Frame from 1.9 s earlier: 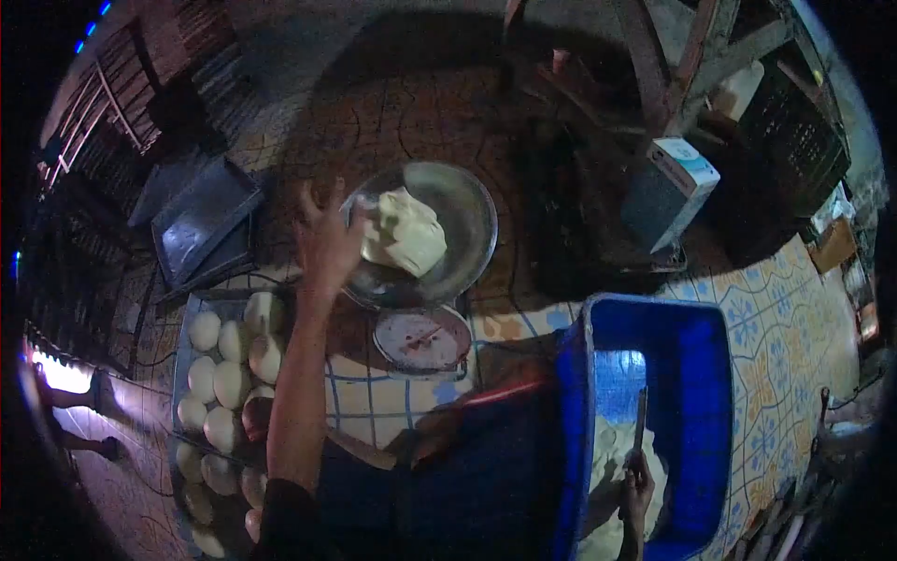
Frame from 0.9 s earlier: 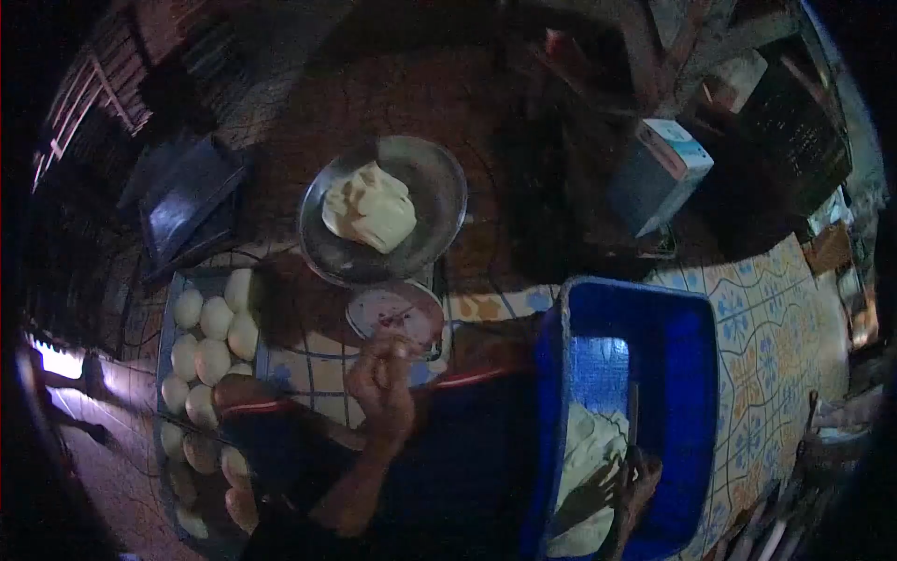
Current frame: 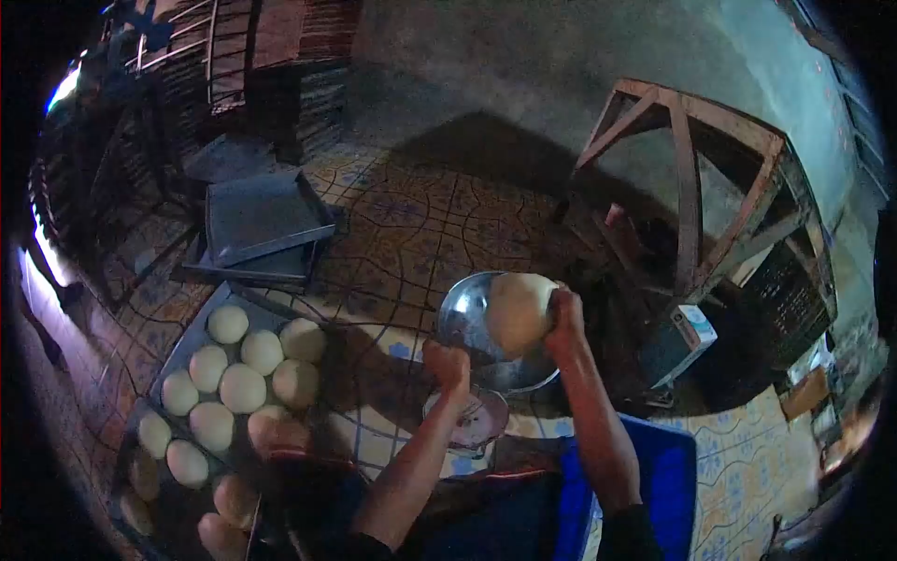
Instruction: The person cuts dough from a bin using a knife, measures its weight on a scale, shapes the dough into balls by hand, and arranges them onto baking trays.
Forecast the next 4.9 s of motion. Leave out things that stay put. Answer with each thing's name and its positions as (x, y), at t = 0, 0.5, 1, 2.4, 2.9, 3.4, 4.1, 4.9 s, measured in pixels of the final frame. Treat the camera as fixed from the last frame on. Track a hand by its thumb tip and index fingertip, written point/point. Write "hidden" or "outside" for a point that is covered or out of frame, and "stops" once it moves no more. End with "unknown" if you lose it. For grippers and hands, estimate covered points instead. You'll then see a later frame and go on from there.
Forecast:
dough portion: (520, 311) (468, 455) (458, 481) (461, 494) (461, 488) (430, 489) (466, 484) (491, 497)
left hand: (447, 344)/(428, 336) (438, 450)/(441, 441) (428, 465)/(429, 459) (456, 478)/(453, 469) (477, 523)/(479, 471) (438, 480)/(425, 455) (466, 477)/(459, 465) (466, 473)/(465, 464)
right hand: (548, 291)/(539, 285) (520, 444)/(505, 442) (505, 459)/(495, 455) (456, 482)/(459, 467) (452, 469)/(443, 455) (419, 480)/(424, 464) (661, 473)/(645, 479) (570, 491)/(552, 474)

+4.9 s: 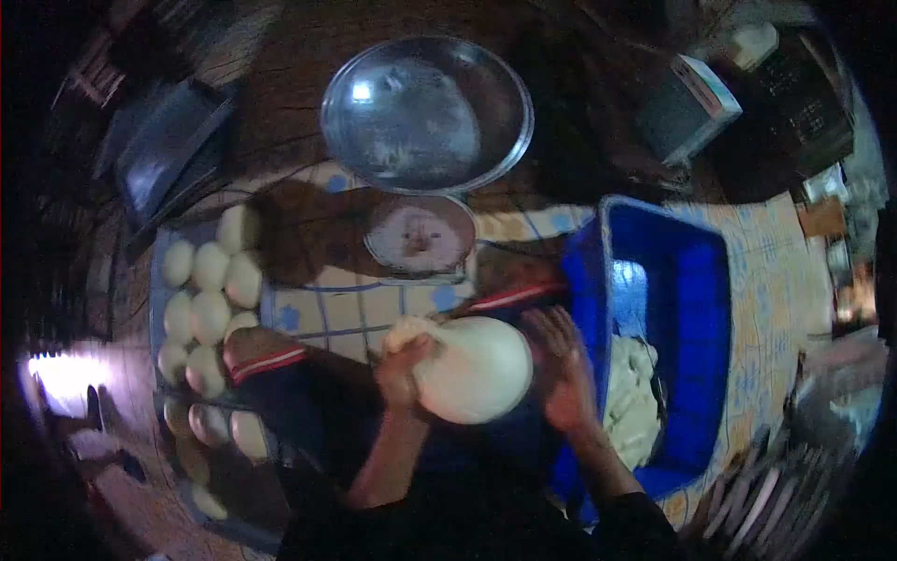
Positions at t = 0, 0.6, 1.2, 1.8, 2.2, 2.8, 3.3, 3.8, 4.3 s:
kitchen knife: hidden hidden hidden (712, 391) (657, 356) (743, 360) (671, 378) (644, 398) (625, 361)
dough portion: (465, 369) (263, 472) (265, 493) hidden hidden hidden hidden hidden hidden
dough portion: hidden hidden hidden hidden hidden hidden (627, 379) (663, 331) (617, 63)
left hand: (416, 344)/(417, 326) (221, 531)/(207, 504) (291, 485)/(279, 482) (618, 445)/(608, 415) (673, 428)/(666, 420) (640, 391)/(670, 362) (668, 391)/(675, 374) (723, 358)/(736, 326) (749, 109)/(768, 59)
right hand: (579, 346)/(553, 310) (235, 424)/(239, 448) (305, 445)/(297, 430) (678, 309)/(685, 290) (656, 380)/(661, 373) (733, 392)/(738, 386) (668, 401)/(668, 380) (637, 421)/(638, 402) (629, 408)/(625, 388)

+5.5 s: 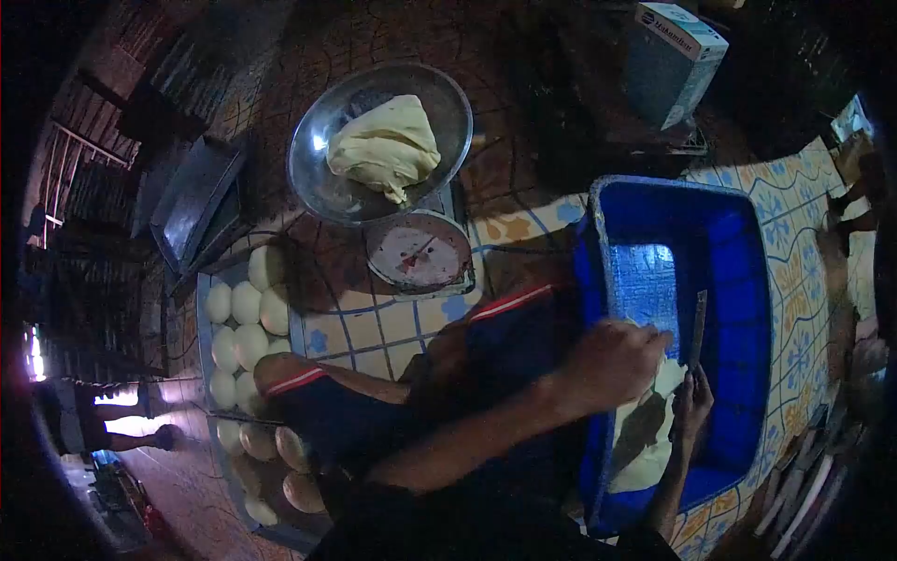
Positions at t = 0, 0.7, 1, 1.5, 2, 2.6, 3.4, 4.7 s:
kitchen knife: (697, 344) (705, 342) (668, 348) (649, 414) (678, 386) stops
dough portion: (383, 147) (383, 147) (383, 147) (383, 147) (383, 147) (394, 137) (389, 336) (433, 362)
left hand: (651, 361)/(659, 343) (633, 405)/(632, 401) (643, 404)/(649, 396) (656, 387)/(660, 379) (434, 134)/(436, 100) (310, 178)/(306, 176) (285, 364)/(335, 316) (387, 354)/(400, 333)
right hand: (690, 375)/(694, 362) (697, 376)/(700, 365) (668, 385)/(672, 368) (647, 425)/(645, 411) (673, 423)/(686, 401) (353, 192)/(321, 169) (340, 331)/(332, 299) (399, 349)/(415, 332)

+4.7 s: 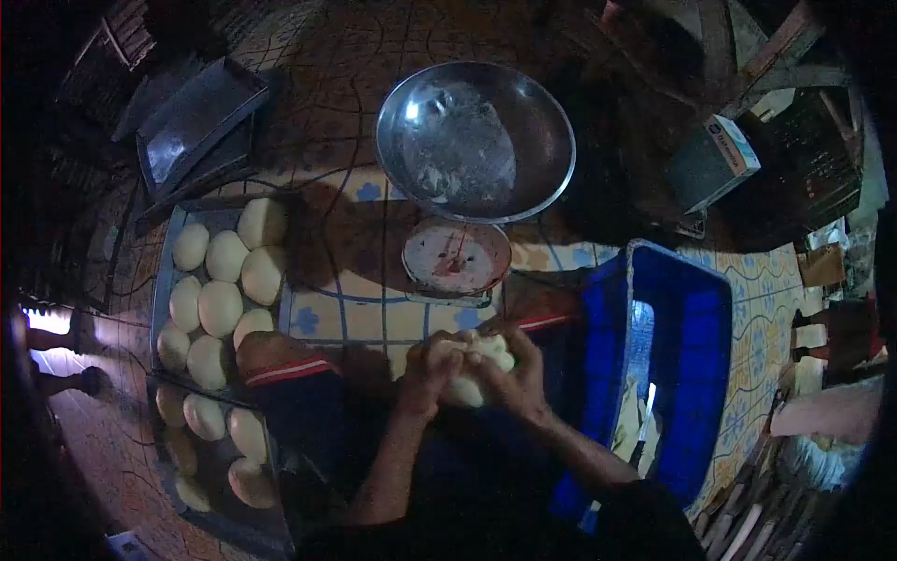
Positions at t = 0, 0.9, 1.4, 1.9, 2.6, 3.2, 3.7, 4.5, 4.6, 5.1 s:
dough portion: (472, 370) (474, 370) (484, 372) (346, 389) (209, 460) stops
left hand: (445, 357)/(449, 336) (433, 354)/(434, 326) (462, 398)/(436, 344) (241, 479)/(217, 466) (241, 471)/(242, 429) (499, 387)/(499, 415) (419, 314)/(430, 325) (394, 174)/(363, 157) (406, 163)/(382, 148) (400, 169)/(388, 160)
right hand: (475, 354)/(479, 338) (456, 354)/(462, 350) (408, 397)/(396, 316) (274, 408)/(245, 420) (217, 463)/(201, 413) (672, 299)/(653, 287) (647, 289)/(622, 280) (667, 254)/(639, 230) (566, 204)/(546, 176) (480, 200)/(456, 161)

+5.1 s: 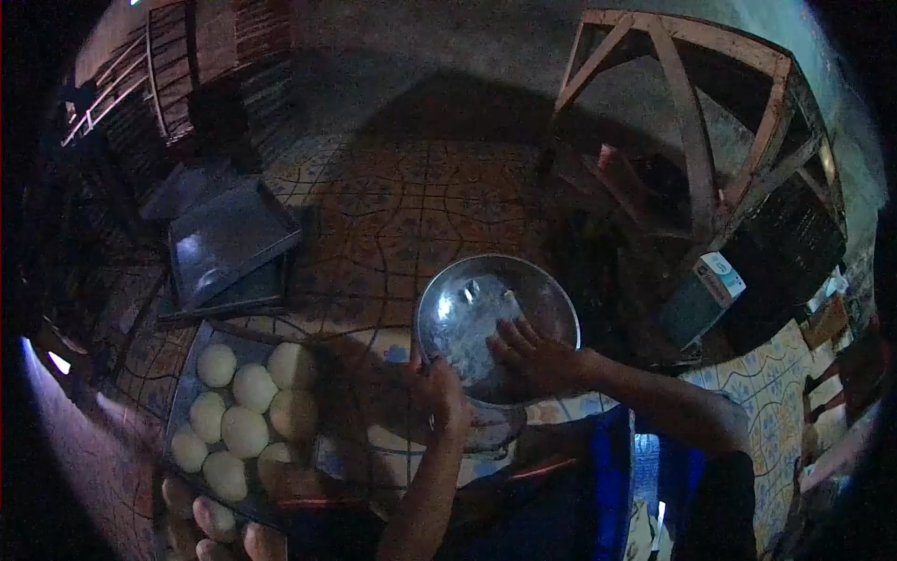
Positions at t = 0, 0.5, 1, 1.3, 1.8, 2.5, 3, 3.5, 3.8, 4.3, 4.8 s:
kitchen knife: (659, 527) (659, 527) (659, 527) (659, 527) (659, 527) (684, 538) (646, 544) outside (653, 527) (644, 520) (669, 510)
dough portion: hidden hidden hidden hidden hidden hidden (672, 527) (733, 472) (759, 373) (519, 308) (522, 347)
left hand: (436, 354)/(424, 342) (432, 360)/(428, 349) (432, 354)/(420, 353) (490, 531)/(522, 484) (670, 510)/(663, 492) (619, 530)/(620, 479) (674, 524)/(679, 516) (743, 465)/(751, 445) (793, 386)/(788, 338) (516, 314)/(505, 269) (640, 507)/(643, 495)
right hand: (502, 379)/(482, 345) (497, 398)/(468, 374) (497, 394)/(486, 376) (599, 477)/(589, 405) (685, 484)/(698, 452) (683, 539)/(684, 537) (655, 560)/(657, 539) outside (652, 550)/(652, 537) (642, 536)/(644, 524) (662, 531)/(665, 518)

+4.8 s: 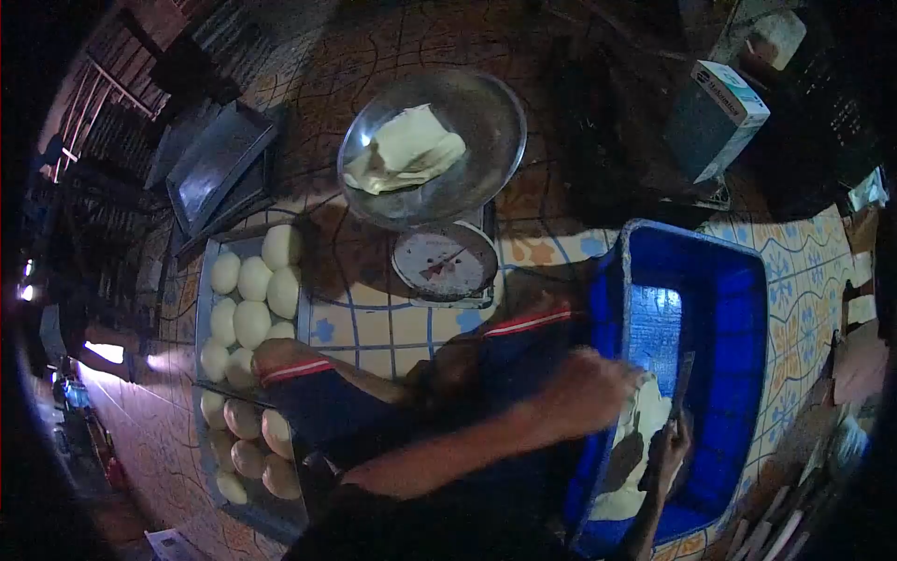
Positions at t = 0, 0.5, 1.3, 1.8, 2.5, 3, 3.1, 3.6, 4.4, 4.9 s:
kitchen knife: (680, 397) (690, 394) (657, 389) (709, 399) (637, 421) (678, 438) (678, 424) hidden hidden (682, 421)
left hand: (619, 388)/(626, 370) (632, 450)/(636, 443) (415, 141)/(400, 133) (659, 442)/(663, 435) (671, 457)/(672, 450) (481, 157)/(469, 125) (395, 154)/(386, 134) (315, 297)/(330, 312) (370, 294)/(374, 279) (672, 410)/(680, 399)
right hand: (669, 425)/(676, 407) (681, 420)/(685, 406) (654, 419)/(659, 403) (699, 424)/(705, 410) (654, 464)/(653, 453) (674, 441)/(689, 424) (674, 421)/(684, 402) (652, 385)/(651, 388) (612, 263)/(608, 234) (668, 446)/(680, 436)

